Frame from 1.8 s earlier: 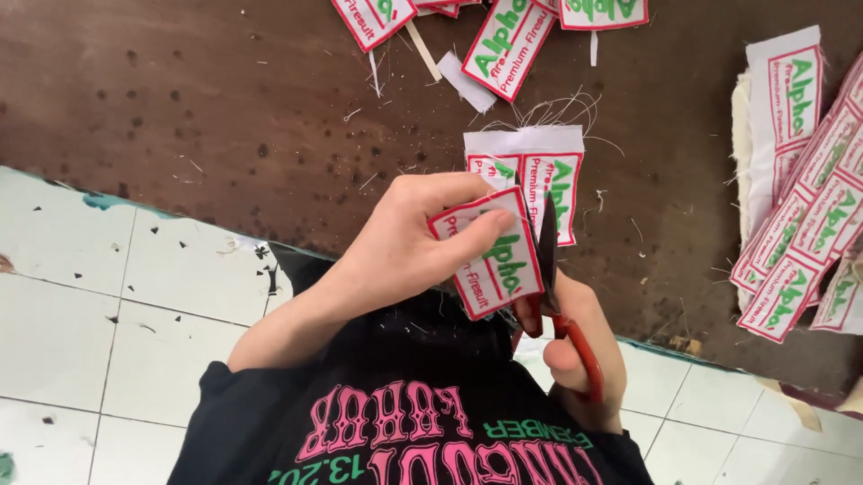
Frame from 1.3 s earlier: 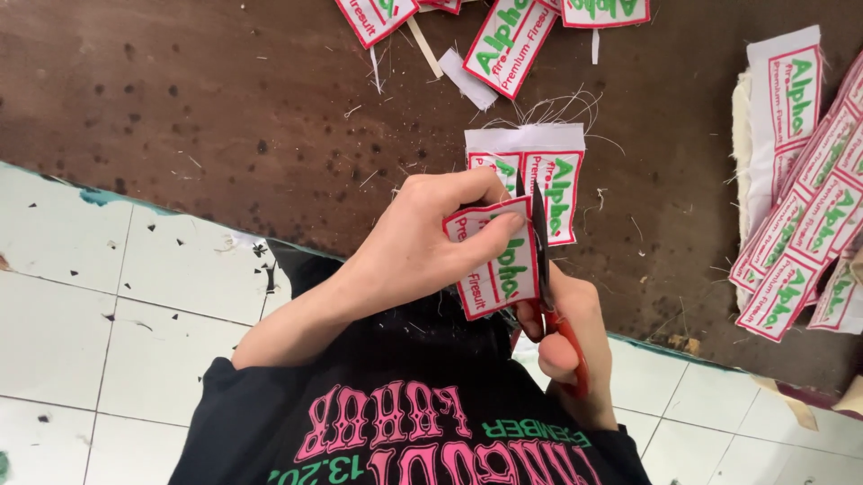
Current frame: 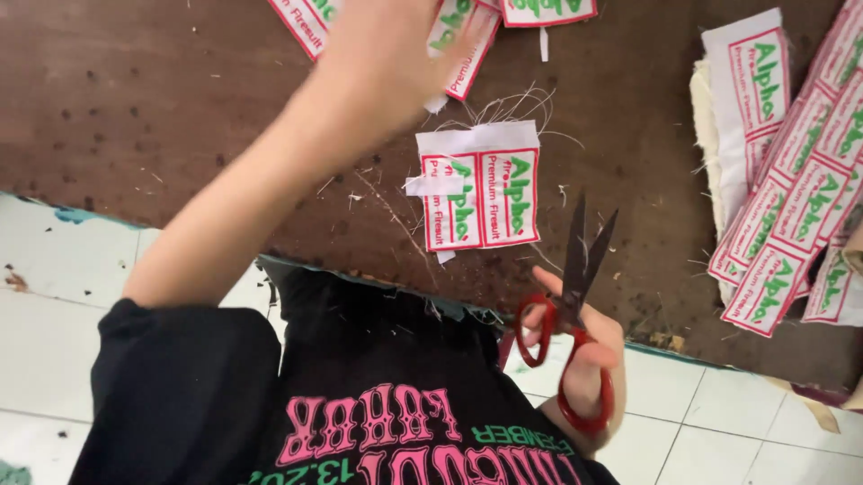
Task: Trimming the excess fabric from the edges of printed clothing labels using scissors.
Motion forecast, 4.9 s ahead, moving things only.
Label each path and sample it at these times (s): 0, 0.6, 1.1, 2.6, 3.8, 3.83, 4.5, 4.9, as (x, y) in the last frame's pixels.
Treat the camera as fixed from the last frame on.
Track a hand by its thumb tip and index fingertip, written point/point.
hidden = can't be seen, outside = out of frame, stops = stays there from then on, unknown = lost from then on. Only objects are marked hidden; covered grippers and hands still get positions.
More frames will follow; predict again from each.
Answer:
red-handled scissors: (569, 307) (522, 303) (522, 304) (503, 276) (493, 281) stops
Alpha clothing label: (450, 197) (461, 208) (469, 132) (429, 139) (411, 139) (411, 140) (416, 149) (422, 159)
Alpha clothing label: (510, 191) (516, 177) (555, 123) (512, 123) (495, 121) (494, 121) (504, 132) (510, 142)
right hand: (607, 353)/(538, 277) (540, 338)/(493, 288) (551, 345)/(492, 306) (531, 323)/(470, 292) (527, 331)/(460, 291) (527, 329)/(462, 293) (521, 325)/(463, 288) (525, 332)/(458, 284)

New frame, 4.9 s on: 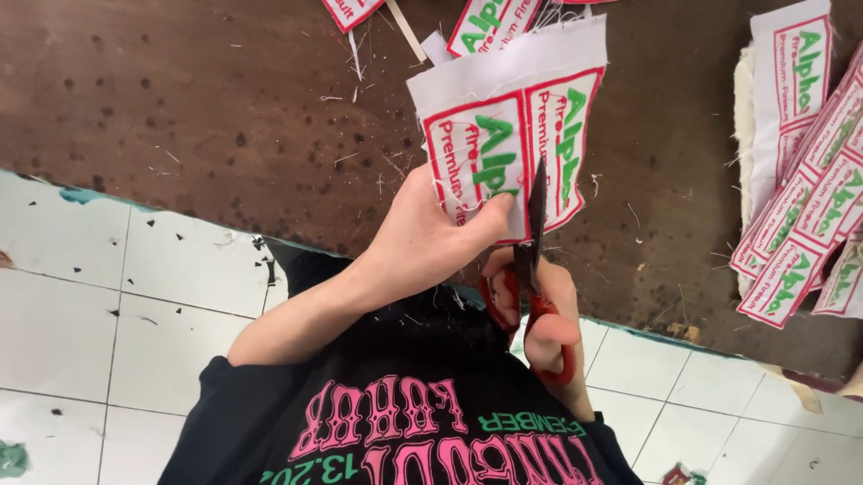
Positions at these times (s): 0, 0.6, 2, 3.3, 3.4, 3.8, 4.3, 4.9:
red-handled scissors: (530, 276) (528, 268) (524, 270) (519, 280) (518, 275) (513, 267) (514, 260) (519, 252)
Alpha clothing label: (476, 155) (479, 167) (475, 188) (467, 202) (468, 205) (472, 207) (477, 208) (485, 211)
Alpha clothing label: (564, 137) (568, 146) (573, 170) (561, 166) (561, 169) (564, 172) (569, 176) (577, 178)
left hand: (505, 196)/(517, 193) (505, 209)/(505, 212) (512, 193)/(509, 200) (503, 170)/(482, 184) (504, 171)/(485, 185) (504, 174)/(486, 185) (508, 176)/(487, 190) (515, 186)/(506, 195)
right hand: (574, 336)/(486, 279) (569, 324)/(487, 279) (555, 330)/(494, 296) (552, 344)/(501, 311) (550, 342)/(499, 306) (544, 322)/(496, 300) (550, 319)/(493, 291) (561, 312)/(492, 280)

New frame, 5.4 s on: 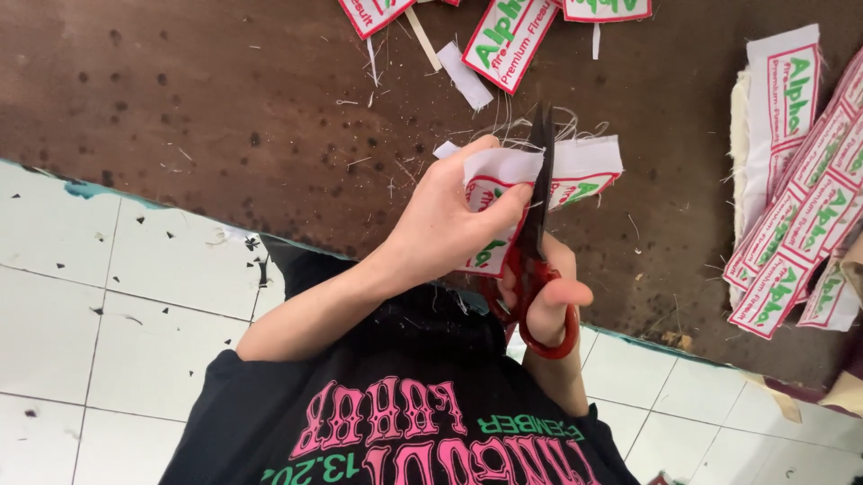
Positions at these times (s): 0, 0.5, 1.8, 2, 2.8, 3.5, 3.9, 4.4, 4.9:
red-handled scissors: (531, 242) (534, 236) (539, 251) (583, 278) (566, 257) (557, 248) (560, 249) (556, 247) (560, 260)
Alpha clothing label: (498, 213) (494, 211) (474, 214) (466, 198) (480, 213) (478, 211) (477, 212) (481, 211) (493, 211)
left hand: (524, 186)/(500, 198) (518, 188)/(498, 190) (504, 205)/(509, 186) (498, 192)/(499, 160) (504, 205)/(515, 175) (505, 206)/(514, 174) (504, 205)/(512, 185) (506, 209)/(515, 192) (511, 213)/(526, 187)
right hand: (581, 294)/(510, 286) (600, 290)/(503, 276) (581, 308)/(493, 262) (571, 345)/(542, 233) (518, 315)/(569, 230) (507, 323)/(559, 221) (511, 325)/(560, 225) (507, 310)/(551, 222) (513, 320)/(541, 229)

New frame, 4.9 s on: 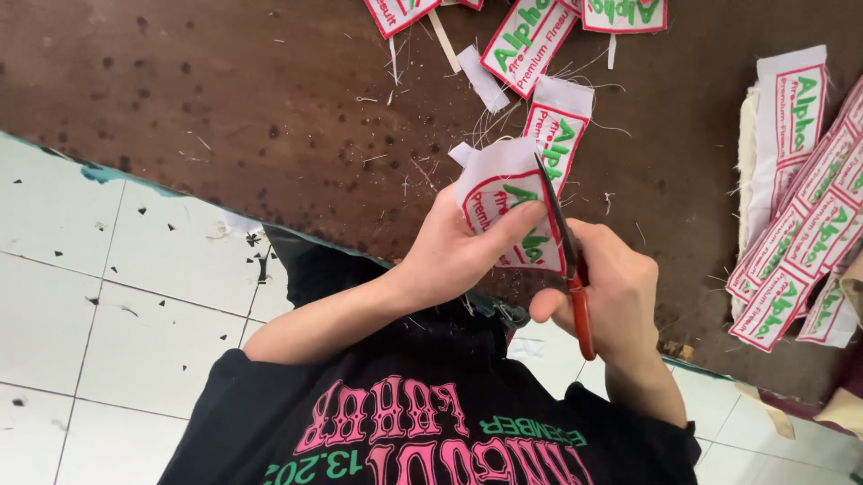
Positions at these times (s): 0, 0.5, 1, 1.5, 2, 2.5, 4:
red-handled scissors: (572, 263) (571, 263) (577, 270) (577, 264) (588, 269) (577, 259) (550, 281)
Alpha clothing label: (510, 212) (497, 201) (503, 197) (506, 202) (505, 200) (499, 195) (463, 202)
left hand: (527, 214)/(544, 189) (518, 194)/(535, 173) (530, 204)/(536, 173) (534, 206)/(543, 176) (533, 200)/(537, 188) (512, 193)/(528, 182) (536, 243)/(525, 226)
right hand: (525, 320)/(552, 233) (530, 307)/(550, 240) (535, 317)/(559, 241) (533, 320)/(571, 240) (569, 310)/(565, 241) (562, 285)/(533, 278) (585, 351)/(504, 282)

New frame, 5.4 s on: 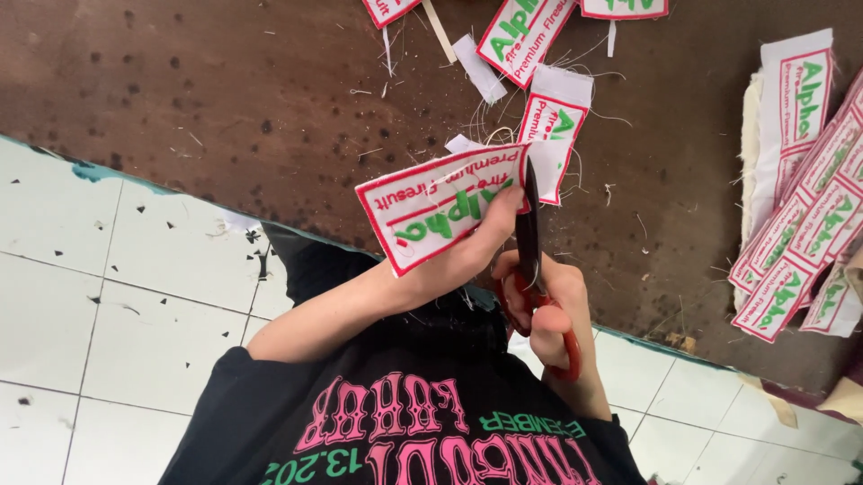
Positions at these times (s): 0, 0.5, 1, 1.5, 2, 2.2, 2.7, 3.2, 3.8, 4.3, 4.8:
red-handled scissors: (531, 276) (525, 274) (528, 269) (526, 264) (532, 270) (535, 270) (536, 268) (539, 262) (538, 262) (540, 268) (613, 260)
Alpha clothing label: (442, 207) (445, 213) (448, 216) (452, 220) (458, 230) (460, 230) (460, 232) (463, 222) (465, 220) (464, 221) (438, 171)
left hand: (498, 198)/(509, 167) (506, 195)/(516, 163) (509, 210)/(520, 179) (520, 212)/(531, 183) (512, 219)/(524, 192) (511, 219)/(522, 192) (510, 220)/(522, 196) (509, 213)/(524, 195) (508, 213)/(525, 200) (505, 213)/(525, 204) (478, 178)/(513, 195)
right hand: (559, 331)/(495, 276) (557, 329)/(490, 293) (563, 332)/(486, 290) (564, 337)/(499, 300) (563, 345)/(503, 298) (569, 335)/(512, 310) (568, 354)/(507, 309) (579, 344)/(505, 298) (571, 343)/(504, 304) (568, 346)/(513, 306) (662, 342)/(555, 246)

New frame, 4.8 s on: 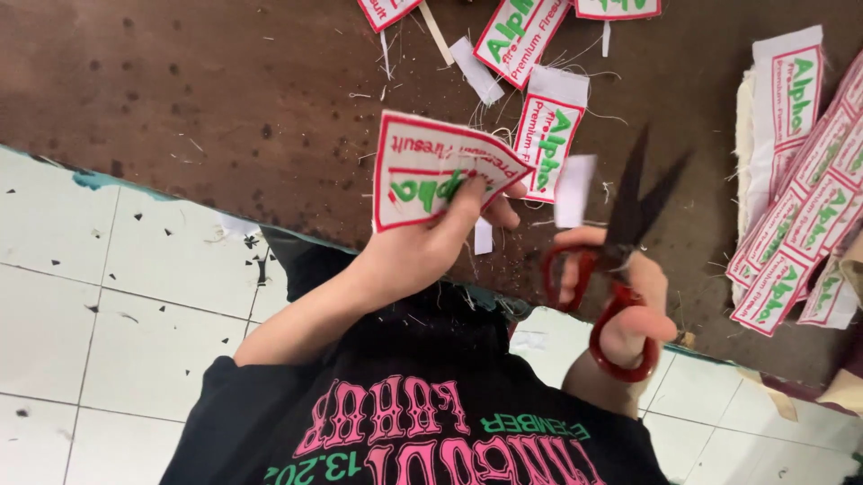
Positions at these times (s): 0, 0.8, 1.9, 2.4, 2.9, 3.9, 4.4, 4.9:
red-handled scissors: (616, 256) (582, 243) (589, 241) (581, 243) (572, 242) (560, 235) (559, 241) (552, 236)
Alpha clothing label: (442, 171) (469, 180) (471, 180) (461, 172) (456, 179) (470, 183) (470, 192) (471, 194)
left hand: (482, 178)/(516, 194) (512, 192)/(538, 182) (504, 197)/(504, 208) (507, 193)/(526, 187) (507, 195)/(523, 190) (501, 191)/(510, 188) (501, 197)/(503, 187) (495, 187)/(496, 181)
right hand: (667, 336)/(558, 244) (533, 307)/(578, 211) (530, 299)/(592, 211) (531, 304)/(584, 218) (528, 306)/(572, 217) (515, 308)/(556, 208) (519, 301)/(553, 217) (514, 308)/(550, 210)

